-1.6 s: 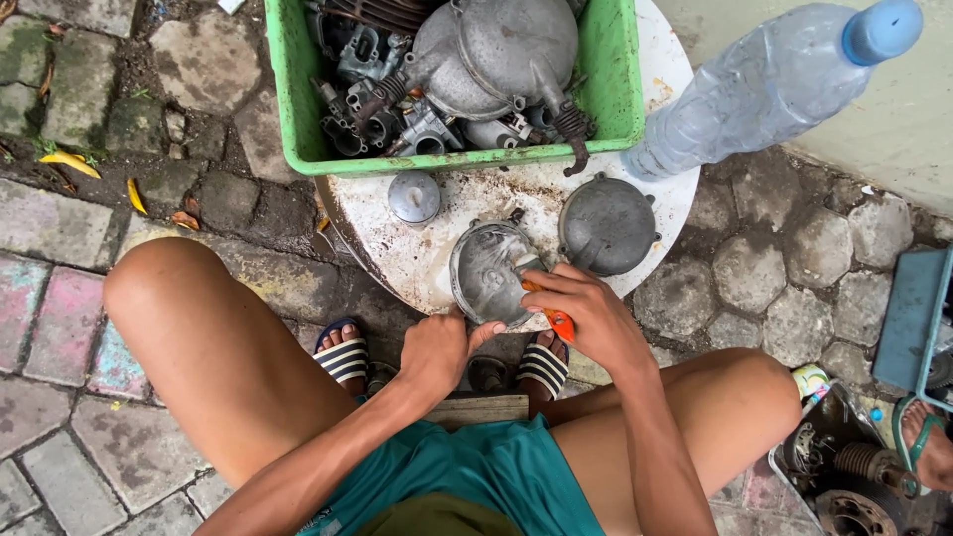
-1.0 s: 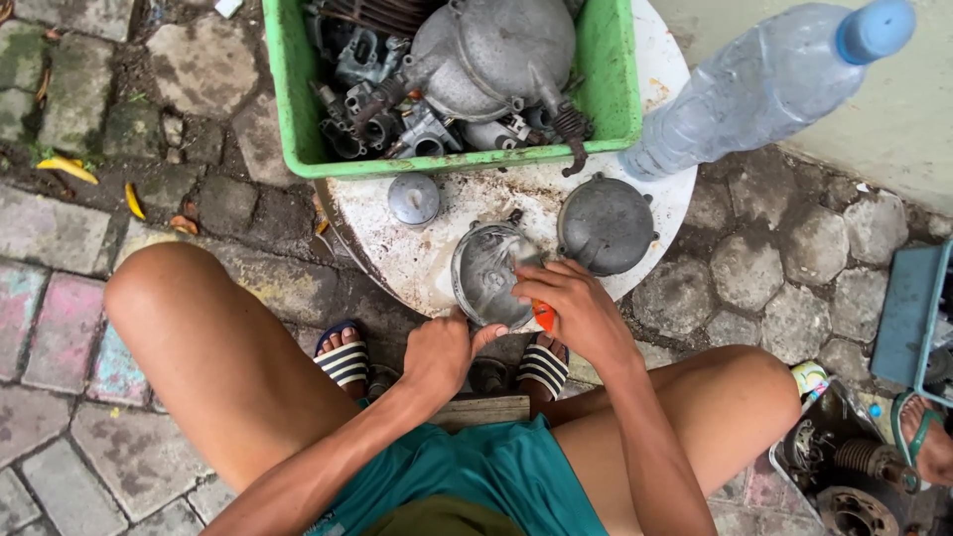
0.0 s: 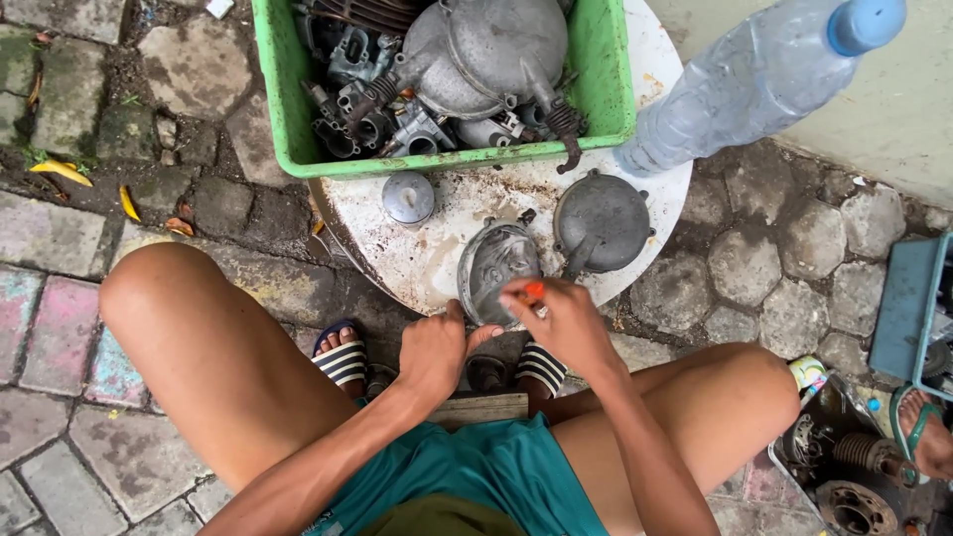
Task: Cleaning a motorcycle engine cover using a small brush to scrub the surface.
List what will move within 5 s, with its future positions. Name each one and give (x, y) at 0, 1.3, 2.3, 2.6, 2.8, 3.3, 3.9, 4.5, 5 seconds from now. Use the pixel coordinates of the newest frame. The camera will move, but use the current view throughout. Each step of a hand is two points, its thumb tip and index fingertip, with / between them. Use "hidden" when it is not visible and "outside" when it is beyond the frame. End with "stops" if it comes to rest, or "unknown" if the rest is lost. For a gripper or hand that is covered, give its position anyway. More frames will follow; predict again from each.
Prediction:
small orange-handled brush: (526, 293) (546, 274) (512, 297) (505, 282) (501, 283) (508, 281) (509, 286) (520, 292) (536, 286)
left hand: (499, 335)/(456, 331) (497, 337)/(453, 329) (494, 324)/(459, 338) (497, 326)/(460, 345) (493, 326)/(459, 350) (493, 327)/(456, 354) (491, 327)/(457, 351) (490, 332)/(454, 337) (493, 331)/(453, 331)
right hand: (508, 303)/(503, 295) (528, 278)/(526, 272) (488, 301)/(481, 292) (489, 282)/(485, 272) (475, 289)/(472, 277) (485, 282)/(483, 278) (487, 277)/(485, 286) (500, 266)/(504, 307) (519, 267)/(519, 289)

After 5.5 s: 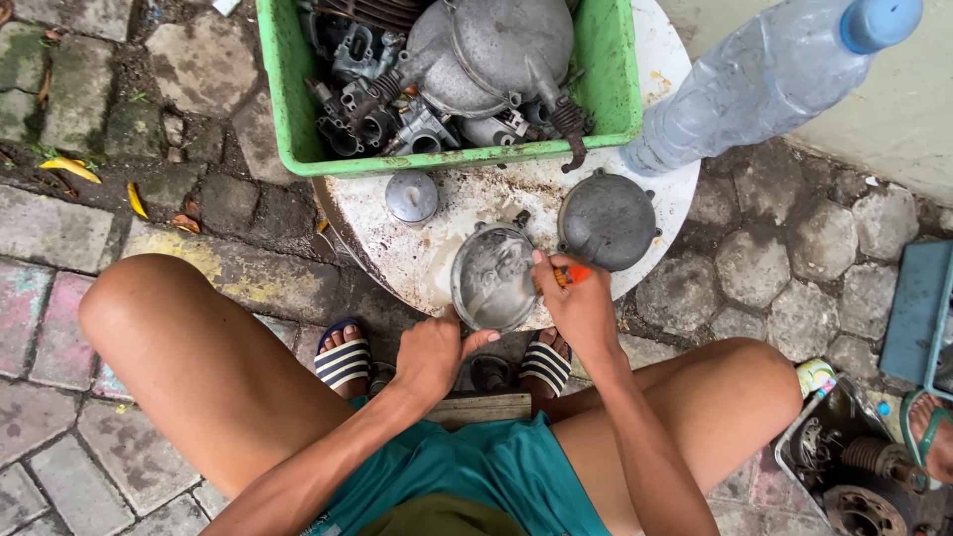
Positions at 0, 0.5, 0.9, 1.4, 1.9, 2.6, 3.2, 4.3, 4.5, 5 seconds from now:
small orange-handled brush: (558, 277) (546, 275) (543, 274) (550, 282) (542, 284) (549, 285) (544, 276) (503, 285) (506, 278) (503, 276)
left hand: (495, 335)/(453, 329) (495, 331)/(455, 329) (495, 330)/(454, 330) (495, 334)/(453, 329) (495, 341)/(452, 330) (493, 339)/(451, 327) (491, 335)/(452, 332) (487, 331)/(452, 349) stops
right hand: (538, 258)/(531, 282) (529, 259)/(521, 268) (528, 262)/(529, 284) (529, 257)/(528, 283) (528, 271)/(518, 289) (529, 268)/(521, 290) (528, 261)/(516, 266) (486, 295)/(474, 287) (487, 286)/(475, 279) (483, 284)/(477, 281)

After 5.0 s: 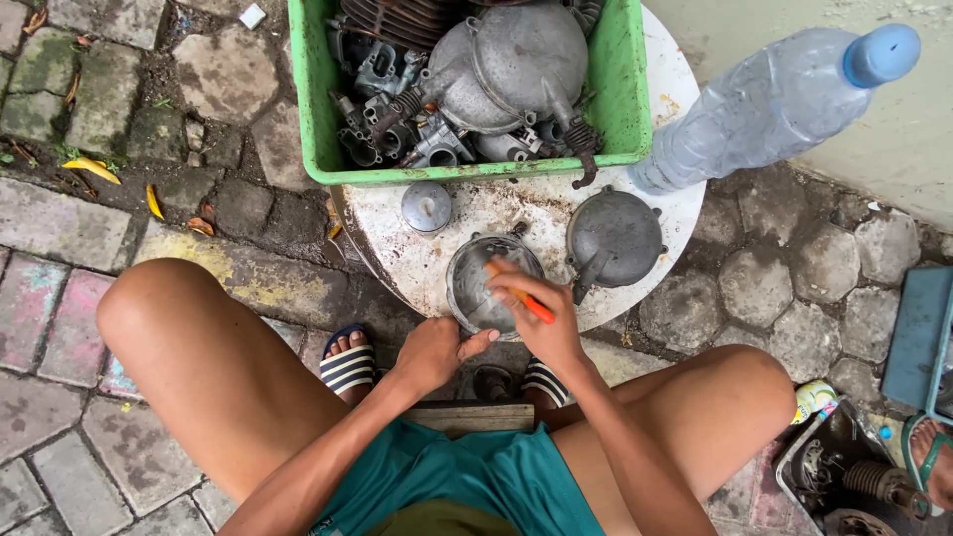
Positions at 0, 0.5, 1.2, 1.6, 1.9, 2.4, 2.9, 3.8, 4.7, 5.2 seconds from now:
small orange-handled brush: (512, 286) (527, 277) (523, 285) (525, 274) (536, 269) (512, 287) (518, 297) (549, 284) (532, 282) (559, 279)
right hand: (492, 293)/(487, 290) (507, 282)/(506, 278) (508, 285)/(507, 282) (517, 270)/(513, 270) (526, 262)/(525, 259) (494, 288)/(487, 283) (503, 293)/(500, 295) (532, 274)/(532, 292) (512, 277)/(510, 280) (559, 257)/(539, 280)

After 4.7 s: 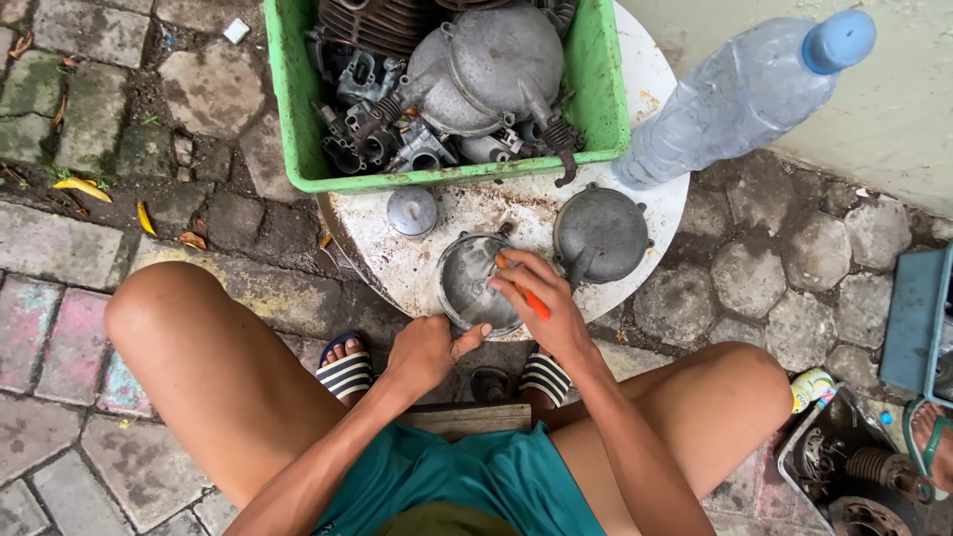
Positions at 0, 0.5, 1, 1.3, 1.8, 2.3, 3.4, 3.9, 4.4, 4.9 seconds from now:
small orange-handled brush: (517, 280) (545, 277) (534, 277) (515, 293) (511, 294) (527, 282) (532, 290) (520, 285) (511, 280) (507, 290)
right hand: (497, 276)/(494, 279) (543, 255)/(524, 279) (517, 267)/(511, 277) (500, 287)/(497, 298) (499, 295)/(498, 294) (506, 275)/(508, 287) (513, 283)/(515, 292) (502, 285)/(495, 284) (490, 284)/(485, 287) (491, 279)/(477, 285)

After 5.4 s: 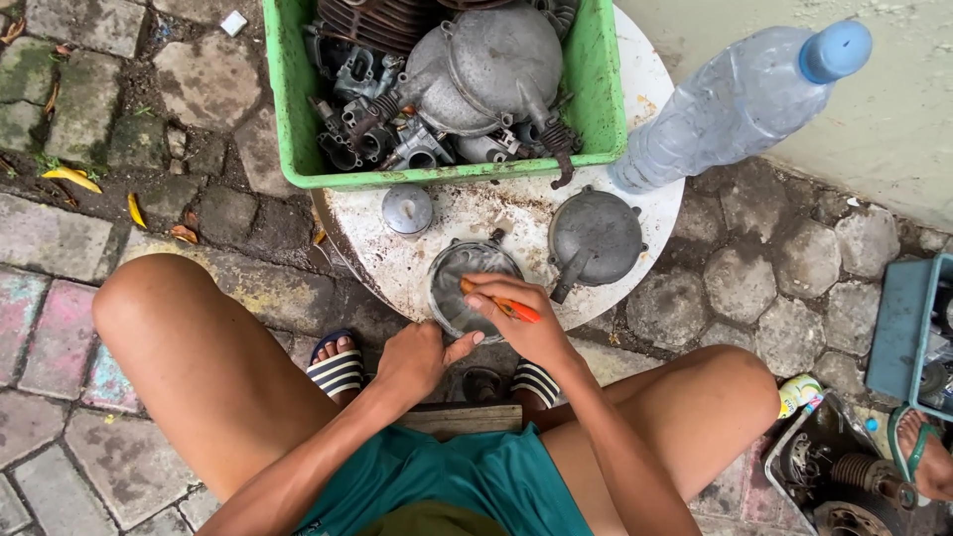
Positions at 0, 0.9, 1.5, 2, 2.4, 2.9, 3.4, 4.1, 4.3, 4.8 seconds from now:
small orange-handled brush: (493, 298) (504, 292) (517, 298) (524, 301) (531, 293) (538, 289) (537, 289) (531, 300) (519, 309) (518, 307)
left hand: (480, 339)/(440, 357) (476, 348)/(434, 357) (460, 350)/(435, 363) (476, 345)/(432, 351) (474, 351)/(433, 354) (473, 346)/(431, 351) (475, 344)/(432, 350) (478, 351)/(434, 340) stops
right hand: (471, 295)/(463, 301) (491, 273)/(482, 294) (500, 278)/(494, 302) (511, 280)/(501, 300) (518, 280)/(511, 303) (522, 269)/(514, 297) (523, 270)/(516, 294) (521, 282)/(512, 307) (505, 288)/(495, 315) (511, 282)/(498, 306)

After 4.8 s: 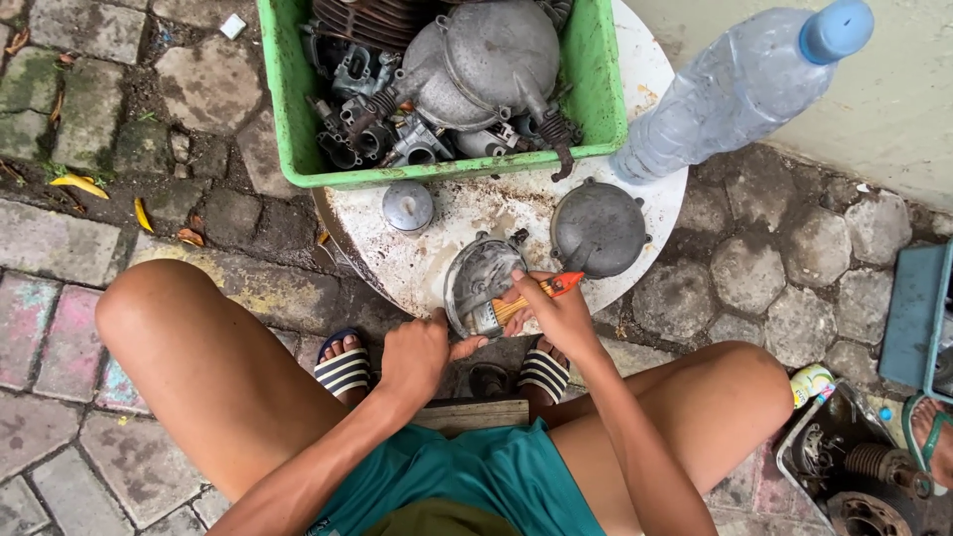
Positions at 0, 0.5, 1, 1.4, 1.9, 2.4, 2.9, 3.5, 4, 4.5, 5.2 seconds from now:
small orange-handled brush: (520, 301) (521, 304) (531, 282) (524, 280) (512, 285) (511, 280) (493, 299) (501, 296) (504, 290) (506, 294) (524, 282)
right hand: (512, 276)/(500, 301) (506, 290)/(517, 319) (511, 278)/(507, 283) (503, 282)/(498, 286) (494, 288)/(490, 293) (491, 284)/(486, 284) (473, 302)/(462, 295) (488, 286)/(474, 294) (501, 269)/(485, 285) (502, 272)/(486, 290) (506, 267)/(492, 271)

